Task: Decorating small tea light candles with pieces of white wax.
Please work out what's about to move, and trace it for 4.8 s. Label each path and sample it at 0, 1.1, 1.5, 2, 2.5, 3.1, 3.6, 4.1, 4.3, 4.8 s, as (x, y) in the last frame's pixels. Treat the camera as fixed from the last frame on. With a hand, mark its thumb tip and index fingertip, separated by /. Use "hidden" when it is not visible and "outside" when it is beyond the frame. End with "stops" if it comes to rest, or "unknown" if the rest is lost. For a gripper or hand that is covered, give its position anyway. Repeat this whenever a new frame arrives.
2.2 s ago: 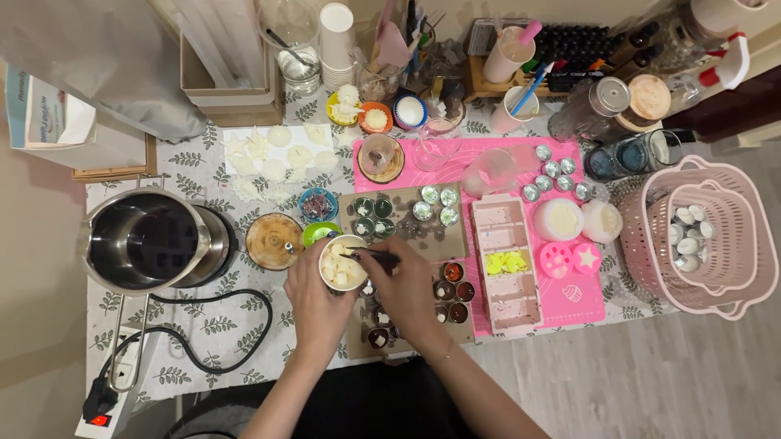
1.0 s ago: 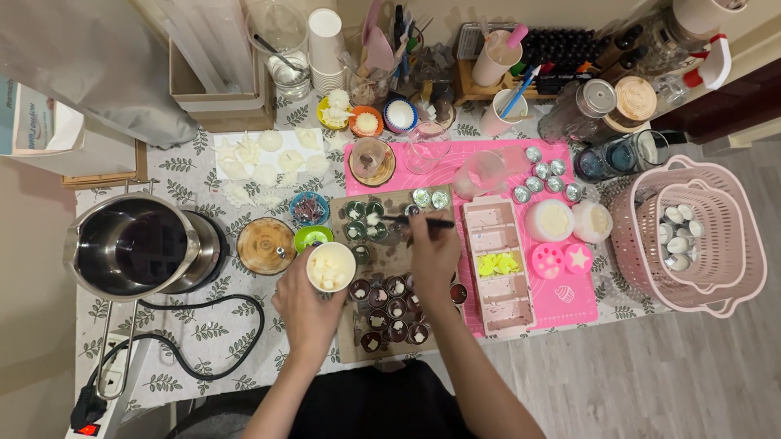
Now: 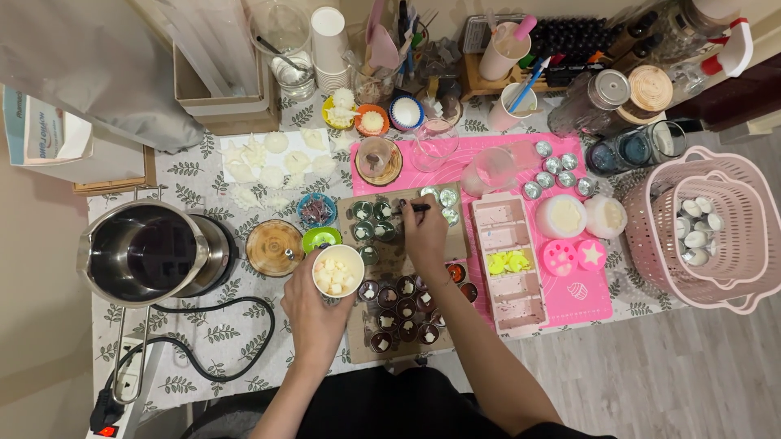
paper cup of white wax pieces: (338, 271) (388, 284) (426, 319) (442, 352) (482, 370) (482, 371) (451, 355) (451, 355) (453, 352) (465, 353)
black tweezers: (411, 210) (511, 260) (562, 302) (574, 320) (520, 381) (508, 363) (542, 334) (514, 339) (515, 336) (570, 332)
left hand: (355, 294)/(316, 251) (403, 306)/(375, 264) (443, 339)/(412, 298) (460, 372)/(425, 331) (494, 388)/(475, 347) (492, 384)/(481, 347) (463, 376)/(439, 333) (461, 377)/(436, 332) (463, 376)/(439, 332) (475, 376)/(453, 330)
right hand: (406, 204)/(412, 209) (529, 252)/(520, 265) (576, 298)/(554, 297) (578, 326)/(563, 318) (522, 395)/(516, 374) (507, 375)/(501, 359) (533, 338)/(530, 337) (508, 342)/(509, 341) (511, 341)/(512, 338) (567, 337)/(560, 330)

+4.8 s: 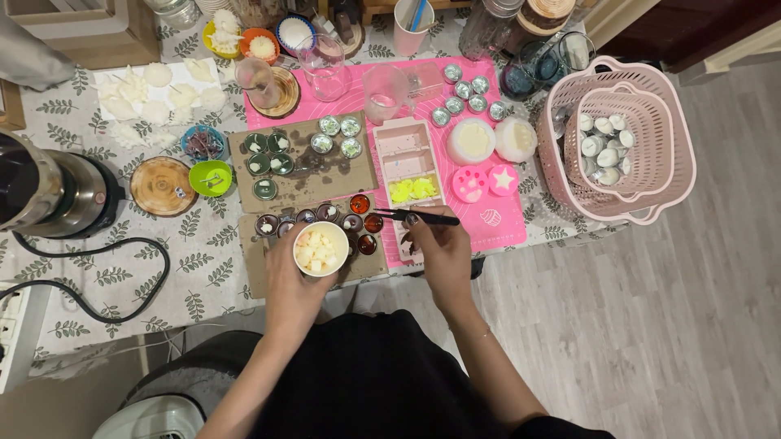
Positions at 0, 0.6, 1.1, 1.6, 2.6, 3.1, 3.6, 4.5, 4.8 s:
paper cup of white wax pieces: (320, 249) (336, 253) (335, 253) (318, 244) (304, 249) (318, 245) (336, 248) (301, 247) (306, 249)
black tweezers: (417, 216) (358, 243) (350, 243) (393, 234) (389, 208) (400, 203) (358, 237) (416, 226) (396, 226)
left hand: (334, 271)/(303, 226) (348, 274)/(323, 228) (348, 273)/(322, 228) (332, 264)/(299, 222) (319, 270)/(282, 229) (332, 267)/(300, 224) (347, 269)/(320, 224) (320, 270)/(279, 230) (322, 271)/(280, 231)
right hand: (413, 221)/(410, 216) (356, 251)/(357, 236) (346, 250)/(350, 239) (384, 239)/(385, 229) (386, 213)/(389, 208) (391, 210)/(389, 201) (355, 244)/(360, 234) (413, 227)/(417, 229) (392, 228)/(396, 227)

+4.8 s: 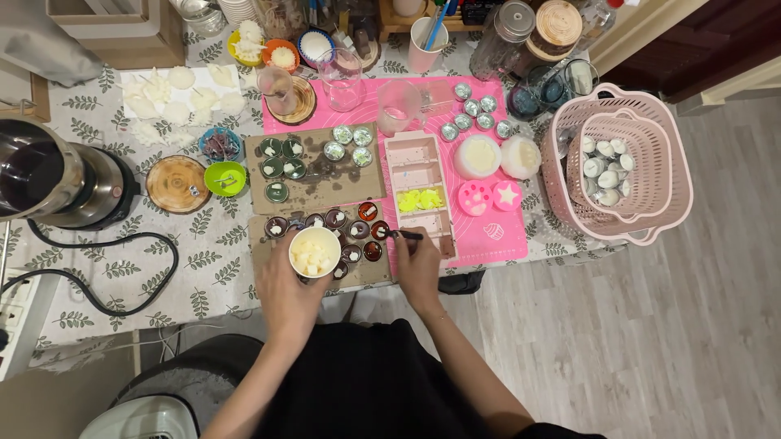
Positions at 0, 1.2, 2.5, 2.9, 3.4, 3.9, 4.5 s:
paper cup of white wax pieces: (315, 252) (317, 251) (195, 237) stops
black tweezers: (403, 234) (416, 231) (200, 179) (136, 153) (126, 148) outside (42, 284)
white paper tissue: hidden hidden hidden outside outside outside (50, 252)
left hand: (329, 274)/(292, 233) (331, 274)/(297, 230) (36, 221)/outside outside outside outside outside/(6, 248)
right hand: (399, 236)/(402, 236) (413, 237)/(405, 240) (224, 189)/(215, 184) (159, 159)/(156, 156) (150, 154)/(146, 150) outside (71, 301)/(56, 290)

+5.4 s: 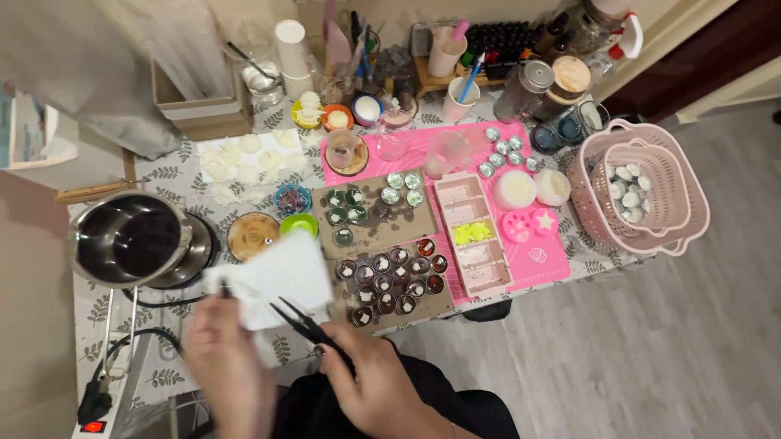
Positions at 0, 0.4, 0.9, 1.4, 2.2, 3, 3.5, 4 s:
black tweezers: (311, 330) (343, 345) (423, 285) (503, 251) (500, 256) (515, 238) (524, 265) (571, 291)
white paper tissue: (275, 283) (328, 303) (382, 294) (432, 260) (434, 283) (477, 304) (476, 281) (516, 303)
left hand: (240, 301)/(244, 294) (330, 321)/(331, 314) (383, 320)/(380, 290) (399, 318)/(402, 306) (411, 287)/(417, 283) (457, 304)/(463, 297) (456, 285)/(459, 274) (499, 280)/(508, 259)
right hand: (330, 350)/(322, 334) (355, 360)/(335, 339) (427, 300)/(414, 307) (494, 271)/(484, 265) (487, 278)/(478, 273) (504, 260)/(488, 256) (517, 274)/(500, 274) (550, 296)/(546, 297)

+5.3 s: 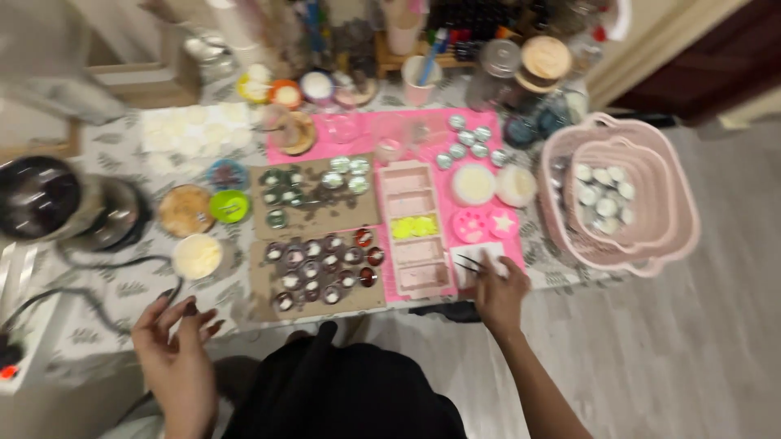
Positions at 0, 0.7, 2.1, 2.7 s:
left hand: (202, 313)/(180, 296) (204, 324)/(205, 315) (256, 302)/(253, 289) (254, 302)/(252, 290)
right hand: (482, 280)/(485, 254) (388, 310)/(386, 302) (385, 307)/(387, 304) (380, 307)/(381, 302)

